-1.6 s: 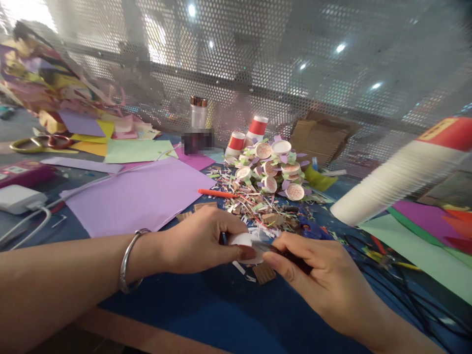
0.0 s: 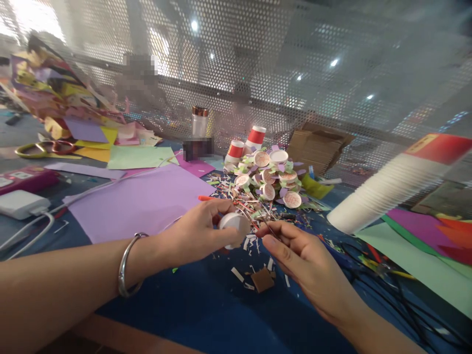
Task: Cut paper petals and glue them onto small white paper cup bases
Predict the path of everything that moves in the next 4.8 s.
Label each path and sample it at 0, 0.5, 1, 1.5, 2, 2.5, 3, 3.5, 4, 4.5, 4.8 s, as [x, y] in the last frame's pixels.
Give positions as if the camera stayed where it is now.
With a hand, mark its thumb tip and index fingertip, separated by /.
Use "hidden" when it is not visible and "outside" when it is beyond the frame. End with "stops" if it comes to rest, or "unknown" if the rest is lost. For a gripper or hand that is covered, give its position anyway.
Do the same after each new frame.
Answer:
white paper cup base: [235, 230] [236, 232] [250, 247] [260, 253] [252, 234] [246, 222] [247, 224] [243, 222] [243, 225] stops
small red-handled snips: [261, 231] [268, 230] [275, 237] [285, 240] [283, 234] [273, 242] [271, 243] [270, 243] [269, 245] [268, 240] [268, 240]
left hand: [239, 236]/[238, 235] [252, 241]/[248, 239] [264, 261]/[259, 261] [267, 258]/[280, 263] [258, 258]/[264, 224] [247, 243]/[257, 210] [250, 244]/[259, 213] [247, 244]/[256, 213] [249, 248]/[252, 215] [250, 251]/[256, 220] [247, 249]/[259, 222]
right hand: [261, 233]/[255, 235] [268, 228]/[261, 227] [264, 240]/[259, 235] [273, 244]/[266, 235] [281, 232]/[268, 227] [264, 246]/[256, 245] [259, 248]/[257, 258] [257, 248]/[259, 260] [257, 249]/[259, 261] [263, 242]/[266, 259] [265, 243]/[266, 261]

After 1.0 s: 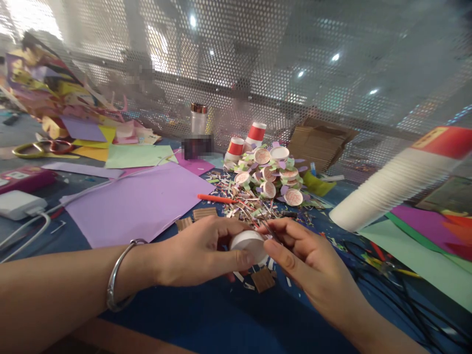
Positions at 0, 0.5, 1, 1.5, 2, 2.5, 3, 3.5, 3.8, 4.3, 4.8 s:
white paper cup base: [249, 247] [260, 253] [251, 234] [244, 221] [246, 223] [242, 221] [243, 224] [244, 228] [244, 228] [243, 229] [237, 220]
small red-handled snips: [275, 236] [285, 239] [284, 233] [273, 241] [271, 243] [270, 242] [269, 245] [268, 239] stops
left hand: [263, 261]/[259, 261] [266, 259]/[280, 263] [257, 258]/[263, 223] [246, 243]/[257, 208] [249, 243]/[259, 211] [246, 243]/[255, 211] [249, 247]/[251, 213] [249, 250]/[255, 219] [246, 249]/[258, 221] [241, 247]/[258, 222] [230, 233]/[255, 211]
right hand: [263, 239]/[258, 234] [273, 244]/[265, 234] [281, 231]/[267, 226] [263, 246]/[255, 245] [258, 248]/[257, 258] [256, 247]/[259, 260] [256, 249]/[258, 261] [263, 241]/[266, 259] [264, 242]/[266, 261] [263, 246]/[267, 265] [265, 243]/[266, 257]

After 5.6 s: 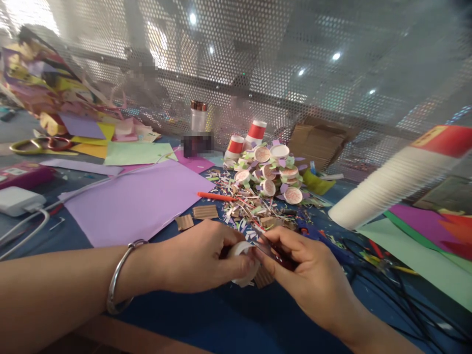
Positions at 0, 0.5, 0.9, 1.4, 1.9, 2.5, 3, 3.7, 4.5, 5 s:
white paper cup base: [244, 264] [241, 271] [248, 252] [246, 241] [247, 245] [248, 250] [246, 256] [244, 256] [243, 238] [243, 249]
small red-handled snips: [279, 254] [281, 255] [280, 237] [276, 244] [279, 253] [282, 258] [280, 256] [266, 237] [262, 226] [276, 237]
left hand: [255, 262]/[242, 277] [259, 266]/[243, 278] [265, 250]/[252, 261] [254, 243]/[241, 253] [259, 254]/[246, 261] [257, 259]/[243, 269] [260, 259]/[243, 268] [262, 260]/[246, 265] [253, 241]/[250, 228] [262, 244]/[254, 243]
right hand: [252, 252]/[256, 258] [251, 264]/[264, 272] [269, 236]/[272, 250] [262, 249]/[270, 261] [258, 256]/[268, 269] [260, 261]/[278, 277] [259, 254]/[280, 282] [262, 240]/[274, 269] [266, 229]/[260, 247] [256, 234]/[257, 241]

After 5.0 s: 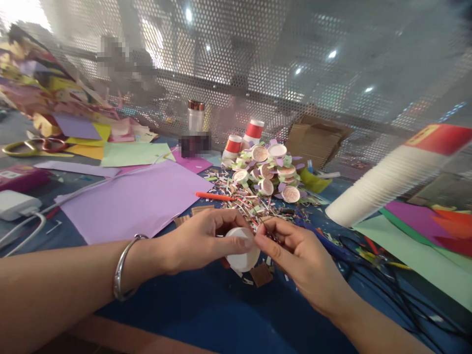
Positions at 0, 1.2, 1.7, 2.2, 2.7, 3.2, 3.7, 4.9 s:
white paper cup base: [242, 250] [243, 212] [249, 205] [263, 221] [266, 227] [268, 230] [237, 272] [237, 272]
white paper cup base: hidden hidden hidden hidden hidden [237, 221] [207, 234] hidden
small red-handled snips: [274, 237] [270, 241] [275, 239] [287, 247] [286, 249] [296, 246] [281, 273] [276, 254]
left hand: [260, 245]/[252, 244] [247, 213]/[246, 204] [246, 196]/[250, 195] [266, 214]/[265, 214] [274, 222]/[273, 210] [240, 208]/[253, 206] [216, 220]/[223, 230] [266, 234]/[265, 233]
right hand: [254, 235]/[255, 241] [258, 246]/[260, 246] [264, 239]/[266, 232] [268, 236]/[265, 240] [265, 244]/[269, 256] [269, 239]/[277, 250] [255, 263]/[255, 279] [268, 232]/[249, 229]

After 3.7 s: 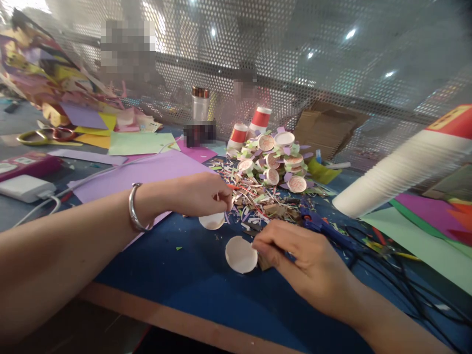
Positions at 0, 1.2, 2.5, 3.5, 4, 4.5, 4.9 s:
small red-handled snips: [285, 255] [280, 237] [276, 245] [290, 229] [285, 219] [283, 226] [285, 225]
left hand: [221, 206]/[228, 216] [271, 218]/[269, 217] [281, 219]/[271, 213] [243, 175]/[237, 186] [232, 167]/[229, 173] unknown
right hand: [259, 246]/[258, 260] [273, 217]/[253, 214] [266, 236]/[246, 211] [276, 229]/[279, 236] [282, 208]/[279, 222] [268, 219]/[269, 222] [268, 224]/[268, 220]

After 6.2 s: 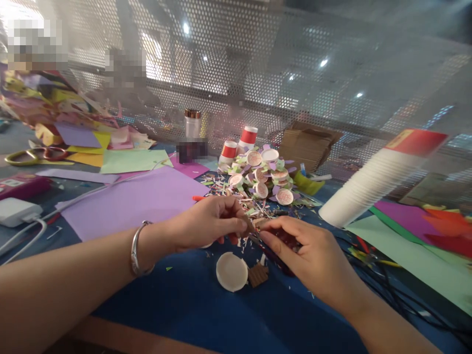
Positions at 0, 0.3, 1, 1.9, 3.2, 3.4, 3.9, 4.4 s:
small red-handled snips: [274, 255] [279, 251] [288, 266] [273, 253] [276, 256] [277, 256] [276, 256] [279, 243]
small brown cardboard piece: [249, 226] [254, 234] [259, 249] [242, 278] [235, 269] [236, 270] [237, 271] [248, 233]
left hand: [251, 226]/[242, 227] [259, 237]/[249, 242] [282, 240]/[255, 255] [255, 268]/[246, 281] [240, 289]/[234, 267] [239, 289]/[235, 267] [234, 272]/[232, 265] [252, 239]/[245, 245]
right hand: [262, 233]/[260, 237] [256, 239]/[258, 254] [267, 250]/[265, 262] [269, 224]/[269, 233] [265, 228]/[273, 243] [265, 228]/[272, 242] [263, 229]/[274, 244] [259, 236]/[252, 233]

